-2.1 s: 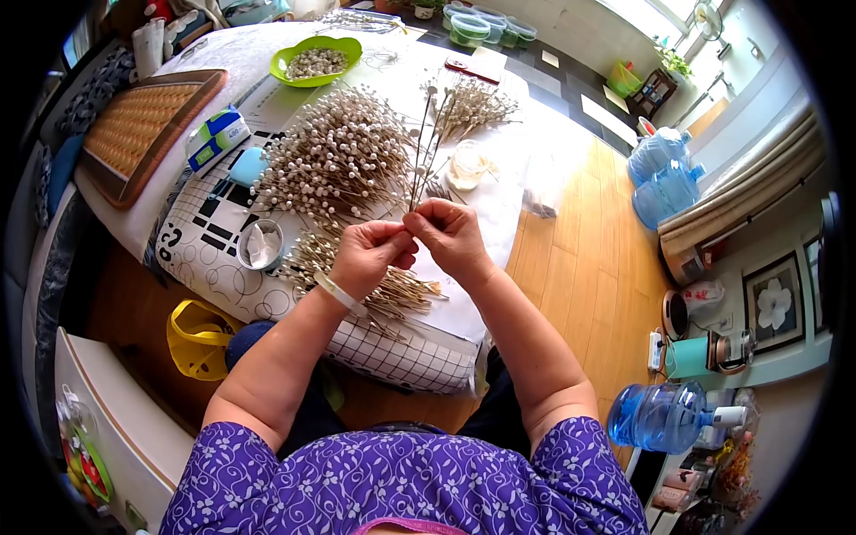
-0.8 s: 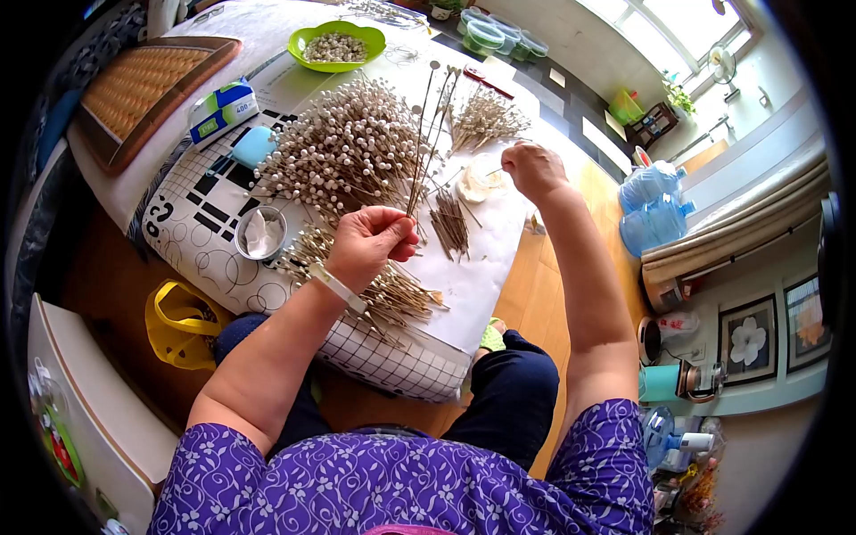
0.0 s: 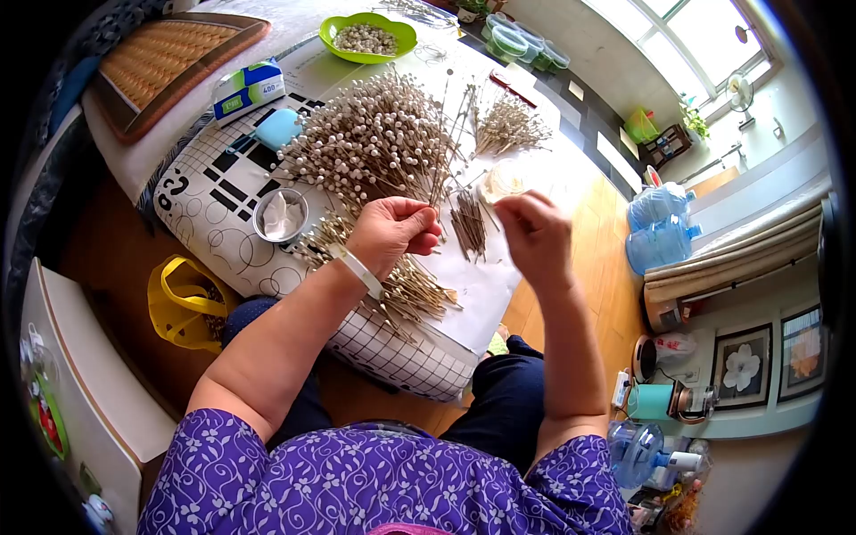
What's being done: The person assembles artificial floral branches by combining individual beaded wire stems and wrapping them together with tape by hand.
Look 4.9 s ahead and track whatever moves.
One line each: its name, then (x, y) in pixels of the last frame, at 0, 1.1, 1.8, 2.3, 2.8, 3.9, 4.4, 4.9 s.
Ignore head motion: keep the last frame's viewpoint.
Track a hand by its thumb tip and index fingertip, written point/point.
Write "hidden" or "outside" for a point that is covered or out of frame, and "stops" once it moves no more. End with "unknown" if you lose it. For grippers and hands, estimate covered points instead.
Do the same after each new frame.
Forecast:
sprig of white-beaded wire stems: (451, 150) (446, 151) (446, 154) (450, 154) (450, 155) (445, 151) (440, 144) (429, 142)
single thin wire stem: (483, 201) (454, 210) (454, 210) (536, 191) (547, 190) hidden hidden hidden
right hand: (502, 208)/(503, 210) (478, 215)/(478, 217) (479, 217)/(481, 217) (546, 207)/(544, 211) (555, 195)/(554, 199) (491, 221)/(495, 220) (439, 237)/(439, 239) (437, 231)/(437, 233)

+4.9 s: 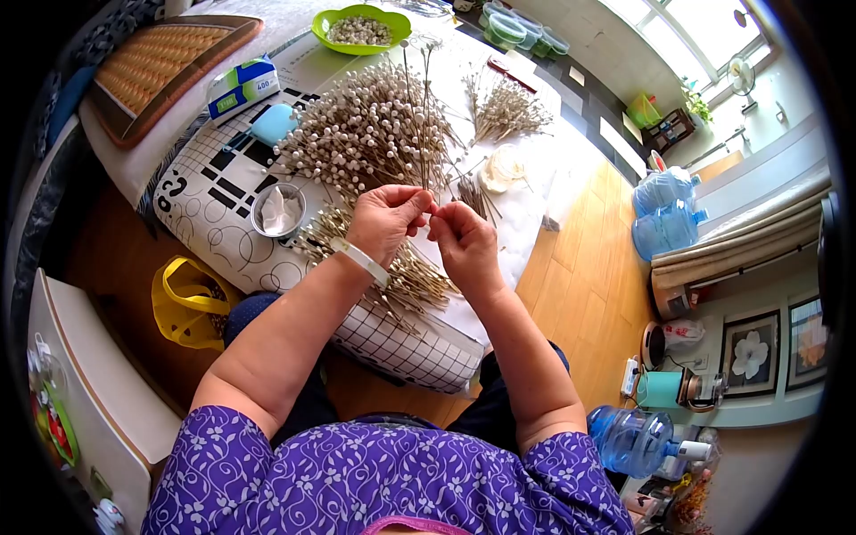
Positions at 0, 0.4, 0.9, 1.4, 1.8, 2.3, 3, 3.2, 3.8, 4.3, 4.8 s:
sprig of white-beaded wire stems: (424, 128) (429, 128) (478, 159) (492, 166) (487, 160) (493, 169) (474, 154) (467, 143) (477, 155) (469, 154) (490, 165)
left hand: (429, 193)/(430, 198) (431, 195)/(432, 197) (450, 226)/(455, 228) (452, 230)/(458, 236) (449, 230)/(455, 224) (447, 226)/(453, 234) (440, 214)/(446, 222) (439, 209)/(444, 217) (444, 219)/(449, 220) (433, 212)/(439, 216) (443, 220)/(447, 227)
right hand: (436, 219)/(436, 222) (430, 222)/(431, 224) (464, 211)/(457, 206) (463, 213)/(461, 215) (456, 204)/(456, 209) (462, 207)/(463, 217) (509, 195)/(458, 190) (501, 208)/(469, 181) (459, 223)/(478, 179) (447, 222)/(444, 222) (458, 212)/(453, 213)

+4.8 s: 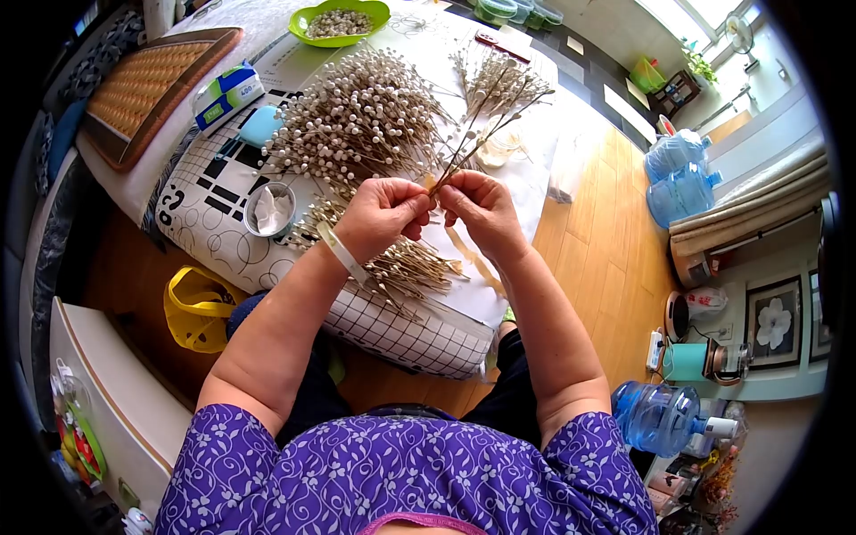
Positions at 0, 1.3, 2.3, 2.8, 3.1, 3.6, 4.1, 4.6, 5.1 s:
sprig of white-beaded wire stems: (472, 136) (467, 137) (485, 144) (490, 150) (485, 146) (480, 143) (475, 149) (484, 144) (471, 147)
left hand: (428, 200)/(434, 206) (430, 199)/(430, 196) (429, 196)/(431, 196) (425, 198)/(429, 198) (426, 202)/(427, 198) (424, 200)/(433, 211) (419, 200)/(420, 203) (418, 204)/(415, 205) (429, 203)/(431, 218)

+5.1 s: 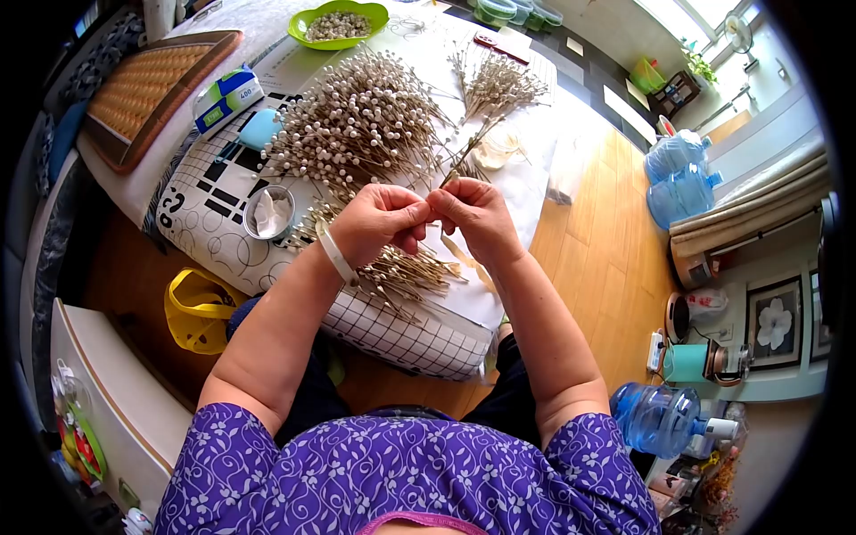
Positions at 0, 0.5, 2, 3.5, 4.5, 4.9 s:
sprig of white-beaded wire stems: (468, 150) (470, 151) (452, 136) (425, 131) (420, 130) (414, 129)
left hand: (426, 206)/(429, 221) (425, 201)/(430, 216) (440, 218)/(443, 221) (422, 192)/(417, 194) stops
right hand: (436, 195)/(434, 204) (436, 197)/(432, 208) (440, 200)/(438, 205) (420, 211)/(428, 210) (422, 210)/(430, 215) (413, 209)/(424, 213)

